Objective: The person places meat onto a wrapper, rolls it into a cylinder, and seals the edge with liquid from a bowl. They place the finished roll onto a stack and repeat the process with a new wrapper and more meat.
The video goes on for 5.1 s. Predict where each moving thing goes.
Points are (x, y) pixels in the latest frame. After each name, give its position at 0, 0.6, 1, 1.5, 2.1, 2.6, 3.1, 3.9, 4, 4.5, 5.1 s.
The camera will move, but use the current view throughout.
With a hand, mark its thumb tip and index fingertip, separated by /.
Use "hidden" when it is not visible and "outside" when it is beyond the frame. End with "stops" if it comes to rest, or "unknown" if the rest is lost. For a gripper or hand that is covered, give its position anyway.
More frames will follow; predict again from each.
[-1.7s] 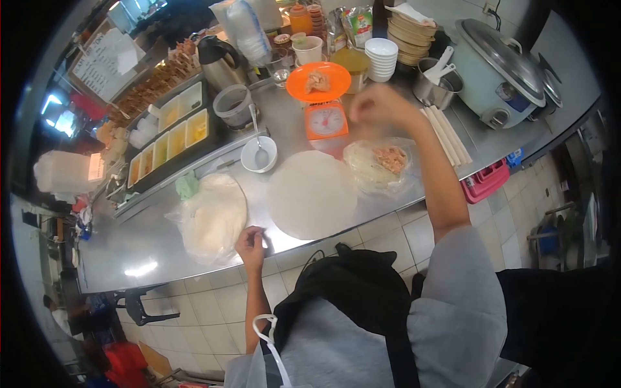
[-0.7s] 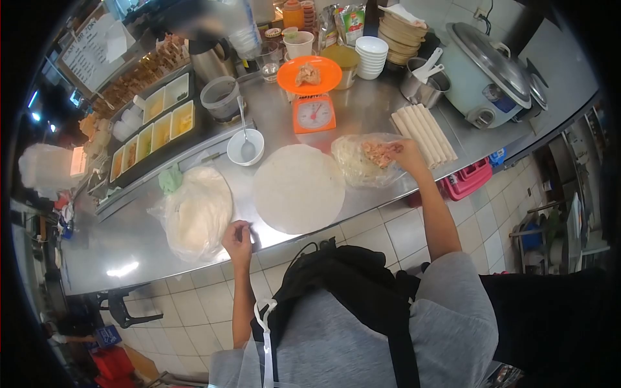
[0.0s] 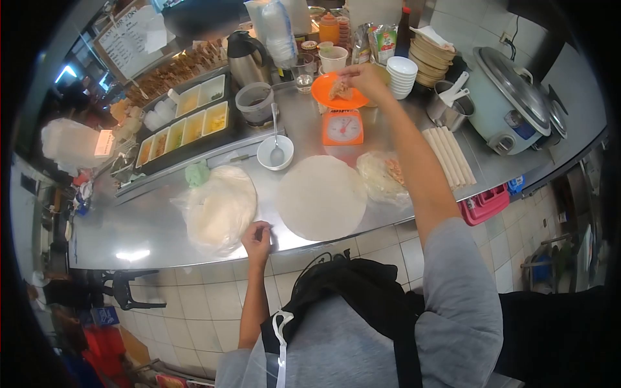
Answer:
portion of pink minced meat: (340, 90) (340, 90) (340, 90) (338, 89) (329, 183) (320, 213) (319, 211) (313, 212) (312, 211) (310, 214) (305, 215)
left hand: (266, 229)/(267, 226) (266, 229)/(267, 225) (266, 229)/(267, 226) (265, 229)/(266, 225) (281, 213)/(274, 200) (317, 215)/(317, 205) (319, 222)/(309, 195) (308, 217)/(307, 201) (311, 218)/(308, 196) (302, 217)/(304, 212) (295, 220)/(295, 212)
right hand: (342, 80)/(337, 74) (381, 71)/(376, 62) (396, 158)/(393, 148) (338, 92)/(338, 84) (330, 189)/(323, 181) (325, 216)/(321, 208) (326, 220)/(318, 200) (321, 210)/(318, 202) (319, 214)/(316, 203) (315, 215)/(313, 207) (311, 213)/(308, 211)

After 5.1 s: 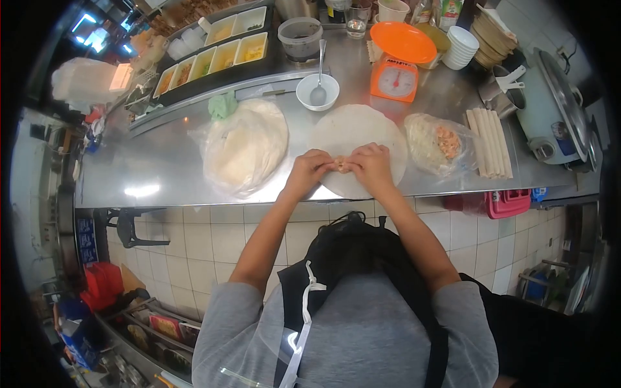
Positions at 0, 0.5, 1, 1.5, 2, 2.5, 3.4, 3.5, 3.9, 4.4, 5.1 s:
portion of pink minced meat: (342, 165) (348, 162) (368, 164) (375, 166) (368, 165) (346, 170) (339, 172) (337, 172) (340, 170) (341, 170) (363, 168)
left hand: (330, 169)/(331, 160) (343, 172)/(343, 146) (365, 168)/(369, 143) (371, 170)/(373, 164) (358, 174)/(363, 138) (339, 180)/(338, 152) (336, 180)/(336, 165) (333, 180)/(332, 166) (334, 178)/(332, 148) (337, 171)/(335, 151) (363, 176)/(364, 148)
right hand: (350, 165)/(347, 162) (363, 165)/(360, 160) (371, 174)/(370, 160) (379, 169)/(381, 161) (380, 176)/(381, 162) (352, 176)/(351, 165) (340, 172)/(339, 168) (340, 173)/(338, 168) (346, 176)/(344, 165) (350, 168)/(349, 168) (369, 165)/(371, 163)

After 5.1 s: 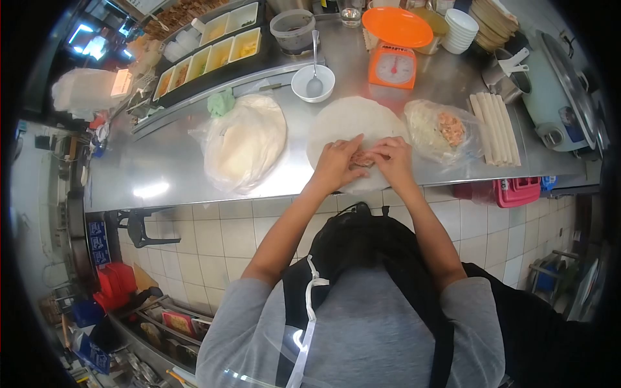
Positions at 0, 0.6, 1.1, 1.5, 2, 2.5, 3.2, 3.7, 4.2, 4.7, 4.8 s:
portion of pink minced meat: (362, 158) (381, 158) (385, 159) (365, 159) (363, 157) (351, 159) (343, 160) (340, 160) (358, 157) (375, 159) (376, 159)
left hand: (362, 167)/(362, 138) (376, 165)/(380, 141) (384, 161)/(386, 156) (390, 163)/(391, 139) (345, 175)/(340, 141) (341, 173)/(338, 141) (335, 167)/(334, 144) (331, 170)/(328, 154) (361, 167)/(359, 141) (375, 165)/(376, 139) (379, 164)/(379, 138)
right hand: (368, 155)/(370, 153) (384, 167)/(384, 148) (397, 157)/(393, 152) (405, 153)/(401, 146) (384, 166)/(382, 150) (358, 165)/(359, 156) (341, 165)/(342, 158) (345, 159)/(345, 155) (366, 160)/(366, 156) (385, 158)/(386, 152) (388, 156)/(388, 151)

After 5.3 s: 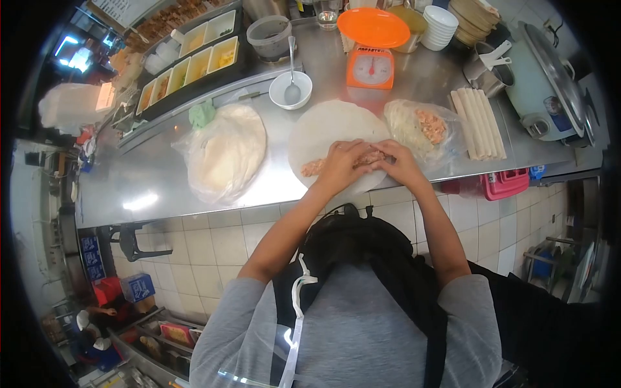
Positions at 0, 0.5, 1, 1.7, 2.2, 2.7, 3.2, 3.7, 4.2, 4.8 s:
portion of pink minced meat: (361, 161) (342, 162) (342, 162) (342, 162) hidden hidden hidden hidden hidden hidden
left hand: (366, 163)/(368, 143) (328, 136)/(324, 127) (338, 196)/(346, 182) (329, 192)/(331, 184) (319, 157)/(325, 150) (324, 154)/(330, 148) (328, 164)/(332, 153) (312, 169)/(316, 162) (309, 162)/(310, 154) (314, 160)/(319, 153)
right hand: (375, 165)/(373, 150) (345, 135)/(343, 120) (376, 137)/(376, 129) (368, 179)/(360, 176) (354, 145)/(347, 137) (328, 168)/(335, 154) (330, 179)/(333, 158) (320, 181)/(321, 169) (319, 182)/(315, 167) (348, 170)/(342, 155)

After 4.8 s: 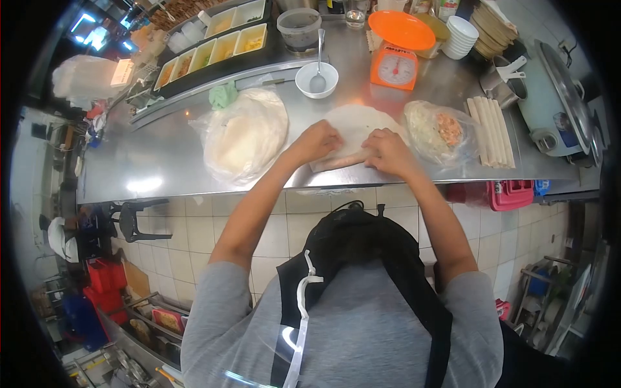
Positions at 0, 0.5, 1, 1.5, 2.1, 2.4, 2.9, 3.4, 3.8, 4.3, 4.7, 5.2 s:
left hand: (335, 149)/(340, 143) (360, 156)/(365, 151) (366, 153)/(364, 149) (372, 154)/(365, 149) (322, 138)/(315, 131) (340, 158)/(339, 146) (347, 156)/(344, 150) (340, 159)/(344, 158) (335, 164)/(340, 160) (332, 166)/(335, 162) (345, 176)/(341, 165) (367, 154)/(362, 153)
right hand: (368, 161)/(364, 147) (374, 169)/(371, 156) (387, 165)/(382, 154) (393, 167)/(389, 155) (383, 121)/(385, 118) (369, 160)/(366, 150) (365, 168)/(364, 158) (357, 165)/(354, 159) (350, 168)/(347, 161) (350, 172)/(348, 161) (376, 167)/(376, 155) (375, 167)/(372, 155)

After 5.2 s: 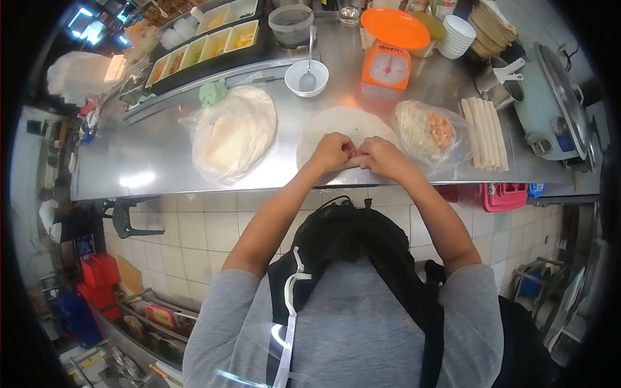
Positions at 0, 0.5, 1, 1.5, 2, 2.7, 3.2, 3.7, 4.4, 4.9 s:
round white spring roll wrapper: (349, 145) (354, 145) (348, 146) (348, 147) (351, 141) (347, 141) (345, 138) (331, 138) stops
left hand: (356, 155)/(351, 153) (355, 152)/(353, 152) (338, 164)/(330, 155) (324, 176)/(325, 160) (344, 164)/(348, 154) (337, 161)/(339, 157) (336, 153)/(336, 149) (338, 162)/(338, 143) (339, 171)/(333, 149) (340, 172)/(334, 151)
right hand: (364, 167)/(361, 155) (379, 166)/(374, 154) (359, 169)/(356, 154) (381, 159)/(381, 149) (376, 149)/(372, 142) (357, 156)/(355, 154) (356, 151)/(353, 149) (295, 93)/(301, 85) (318, 145)/(306, 142) (306, 93)/(311, 89)

